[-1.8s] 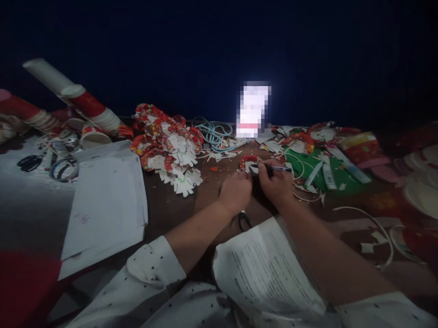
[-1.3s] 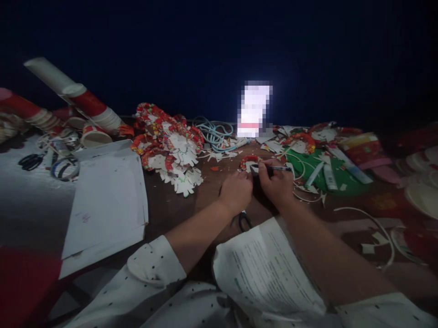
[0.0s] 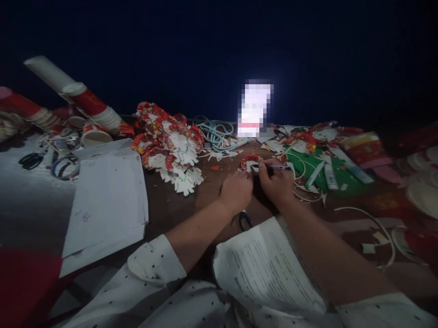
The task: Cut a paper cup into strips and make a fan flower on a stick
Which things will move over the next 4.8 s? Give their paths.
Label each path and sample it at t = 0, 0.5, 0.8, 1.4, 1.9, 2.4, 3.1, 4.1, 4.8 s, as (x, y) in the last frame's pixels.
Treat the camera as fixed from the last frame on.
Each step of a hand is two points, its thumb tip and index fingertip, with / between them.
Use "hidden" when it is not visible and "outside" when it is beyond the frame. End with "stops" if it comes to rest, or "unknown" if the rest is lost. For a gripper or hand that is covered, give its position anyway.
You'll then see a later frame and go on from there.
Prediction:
dark pen: (272, 167) (272, 167) (272, 166) (272, 167) (272, 166) (272, 166) (290, 170) (296, 161) hidden
left hand: (251, 181)/(250, 177) (251, 181)/(250, 177) (251, 181)/(250, 177) (251, 181)/(251, 177) (251, 181)/(250, 178) (251, 181)/(251, 177) (252, 183)/(250, 177) (248, 174)/(249, 168) (238, 166)/(236, 152)
right hand: (261, 163)/(259, 165) (260, 163)/(259, 165) (260, 163)/(259, 165) (260, 163)/(259, 165) (260, 163)/(260, 165) (260, 163)/(259, 165) (276, 161)/(272, 163) (290, 155)/(288, 148) unknown

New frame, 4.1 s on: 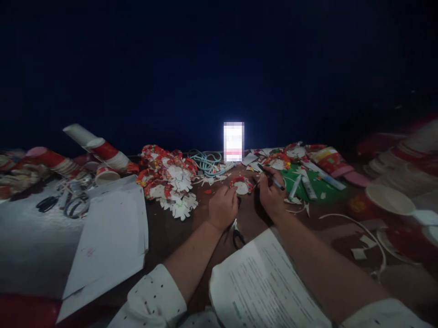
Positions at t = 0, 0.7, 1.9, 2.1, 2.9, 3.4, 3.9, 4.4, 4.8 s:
dark pen: (271, 178) hidden (260, 182) (259, 182) (255, 183) stops
left hand: (235, 193)/(236, 188) (226, 187)/(223, 176) (235, 193)/(236, 191) (238, 197)/(239, 196) stops

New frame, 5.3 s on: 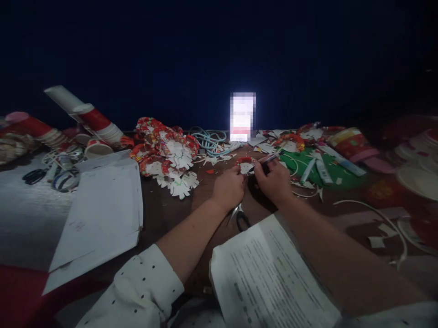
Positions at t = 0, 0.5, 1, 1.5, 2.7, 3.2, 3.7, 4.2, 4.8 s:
red and white paper cup fan flower: (246, 165) (246, 165) (246, 165) (246, 165) (246, 165) (247, 167) (248, 167) (246, 162) (245, 152)
dark pen: (264, 161) (264, 161) (264, 161) (263, 163) (265, 162) (274, 158) (269, 164) (263, 162) hidden
left hand: (247, 179)/(244, 181) (247, 179)/(245, 181) (247, 178)/(245, 181) (247, 179)/(245, 180) (247, 179)/(245, 181) (247, 179)/(246, 179) (237, 167)/(231, 156) (245, 169)/(238, 159) (236, 151)/(229, 142)
right hand: (256, 162)/(256, 164) (256, 162)/(256, 164) (256, 162)/(256, 164) (257, 162)/(256, 163) (256, 162)/(256, 163) (265, 157)/(264, 155) (270, 166)/(264, 155) (270, 165)/(263, 151) (253, 154)/(255, 147)

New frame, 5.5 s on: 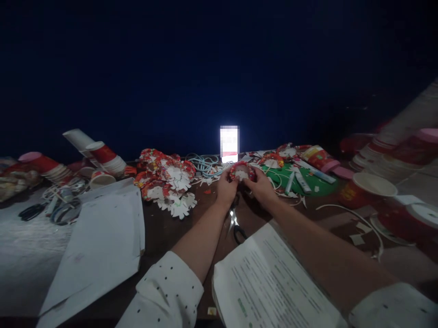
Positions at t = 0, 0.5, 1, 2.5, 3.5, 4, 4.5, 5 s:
right hand: (244, 178)/(246, 166) (242, 178)/(243, 173) stops

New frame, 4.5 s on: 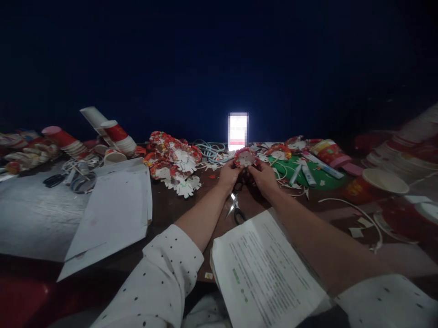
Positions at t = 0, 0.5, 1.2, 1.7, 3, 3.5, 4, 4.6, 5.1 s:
red and white paper cup fan flower: (245, 159) (245, 159) (246, 160) (246, 160) (240, 157) (238, 156) (235, 155) (229, 154) (230, 158)
left hand: (248, 164)/(244, 160) (247, 164)/(244, 160) (248, 164)/(244, 161) (247, 165)/(244, 161) (243, 162)/(239, 160) (238, 161)/(235, 159) (235, 160)/(234, 158) (227, 158)/(227, 158) (227, 160)/(224, 157)
right hand: (248, 166)/(247, 161) (249, 165)/(247, 162) (247, 164)/(247, 162) (248, 166)/(247, 162) (246, 174)/(251, 170) (253, 171)/(255, 170) (251, 172)/(253, 170) (251, 172)/(253, 171) (252, 171)/(253, 167)

